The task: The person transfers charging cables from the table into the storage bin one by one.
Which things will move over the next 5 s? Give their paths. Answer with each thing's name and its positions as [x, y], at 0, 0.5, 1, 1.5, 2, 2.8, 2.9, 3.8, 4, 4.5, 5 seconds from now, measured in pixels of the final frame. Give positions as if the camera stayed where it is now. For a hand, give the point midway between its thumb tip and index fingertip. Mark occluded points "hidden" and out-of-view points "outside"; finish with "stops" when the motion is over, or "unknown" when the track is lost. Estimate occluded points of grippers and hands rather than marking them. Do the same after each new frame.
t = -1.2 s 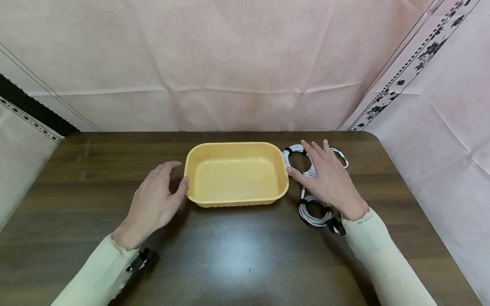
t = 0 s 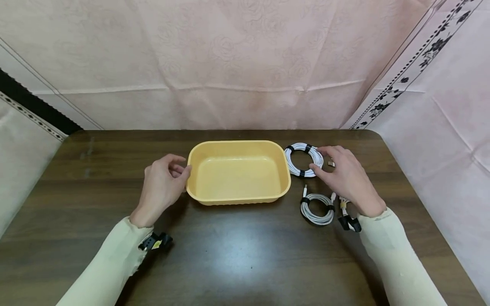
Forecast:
right hand: [312, 158] [316, 158] [320, 157] [323, 155] [328, 154] [332, 153] [333, 154] [335, 160] [335, 161] [334, 164] [336, 166]

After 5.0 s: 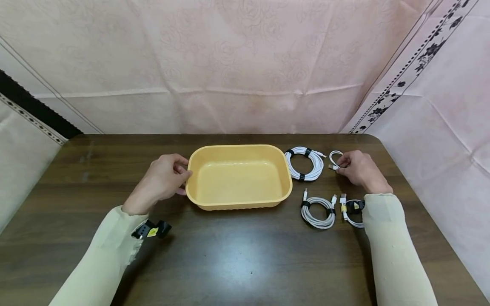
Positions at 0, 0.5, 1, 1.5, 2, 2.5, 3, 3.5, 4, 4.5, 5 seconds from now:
small coiled white USB cable: [341, 161] [343, 161] [343, 161] [341, 160] [341, 159] [343, 157] [342, 156] [341, 153] [341, 152] [338, 150] [335, 150]
right hand: [336, 168] [338, 168] [338, 167] [337, 166] [337, 164] [337, 164] [337, 162] [337, 159] [335, 158] [334, 157] [332, 156]

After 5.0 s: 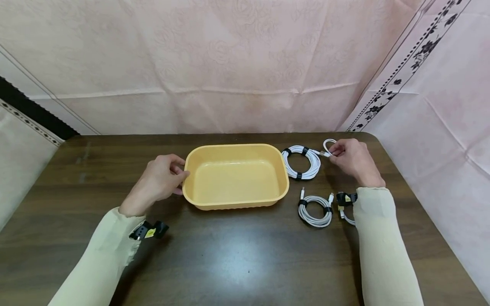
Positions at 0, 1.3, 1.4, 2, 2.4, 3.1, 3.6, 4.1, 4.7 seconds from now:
small coiled white USB cable: [332, 149] [329, 147] [329, 147] [329, 146] [328, 145] [325, 144] [322, 143] [319, 143] [317, 143]
right hand: [329, 155] [326, 154] [326, 154] [325, 153] [325, 152] [322, 152] [320, 151] [317, 151] [315, 152]

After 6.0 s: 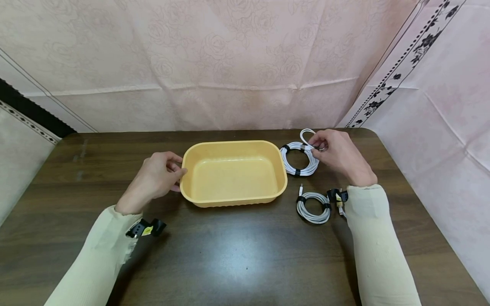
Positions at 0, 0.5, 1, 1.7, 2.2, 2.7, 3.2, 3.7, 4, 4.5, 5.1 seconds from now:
small coiled white USB cable: [310, 139] [307, 138] [303, 139] [299, 139] [295, 140] [292, 140] [290, 140] [286, 141] [284, 141] [282, 142] [277, 143]
right hand: [310, 148] [308, 147] [304, 148] [299, 148] [297, 148] [294, 149] [292, 149] [287, 150] [285, 150] [282, 151] [278, 152]

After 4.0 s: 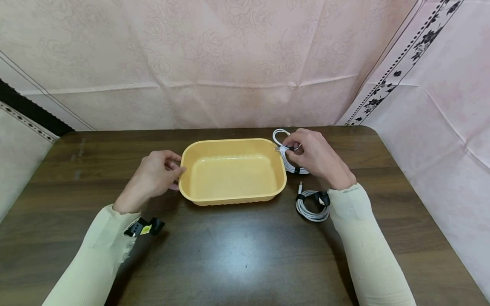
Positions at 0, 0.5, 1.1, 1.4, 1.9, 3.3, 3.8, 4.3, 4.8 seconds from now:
small coiled white USB cable: [283, 139] [281, 140] [277, 142] [274, 143] [270, 145] [259, 152] [257, 156] [257, 159] [257, 161]
right hand: [284, 149] [282, 149] [277, 150] [274, 152] [270, 155] [259, 163] [258, 166] stops

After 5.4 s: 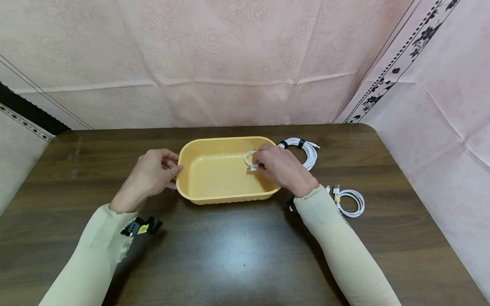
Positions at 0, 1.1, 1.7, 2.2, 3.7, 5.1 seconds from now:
right hand: [257, 168] [255, 173] [260, 170] [251, 173] [262, 168] [282, 171]

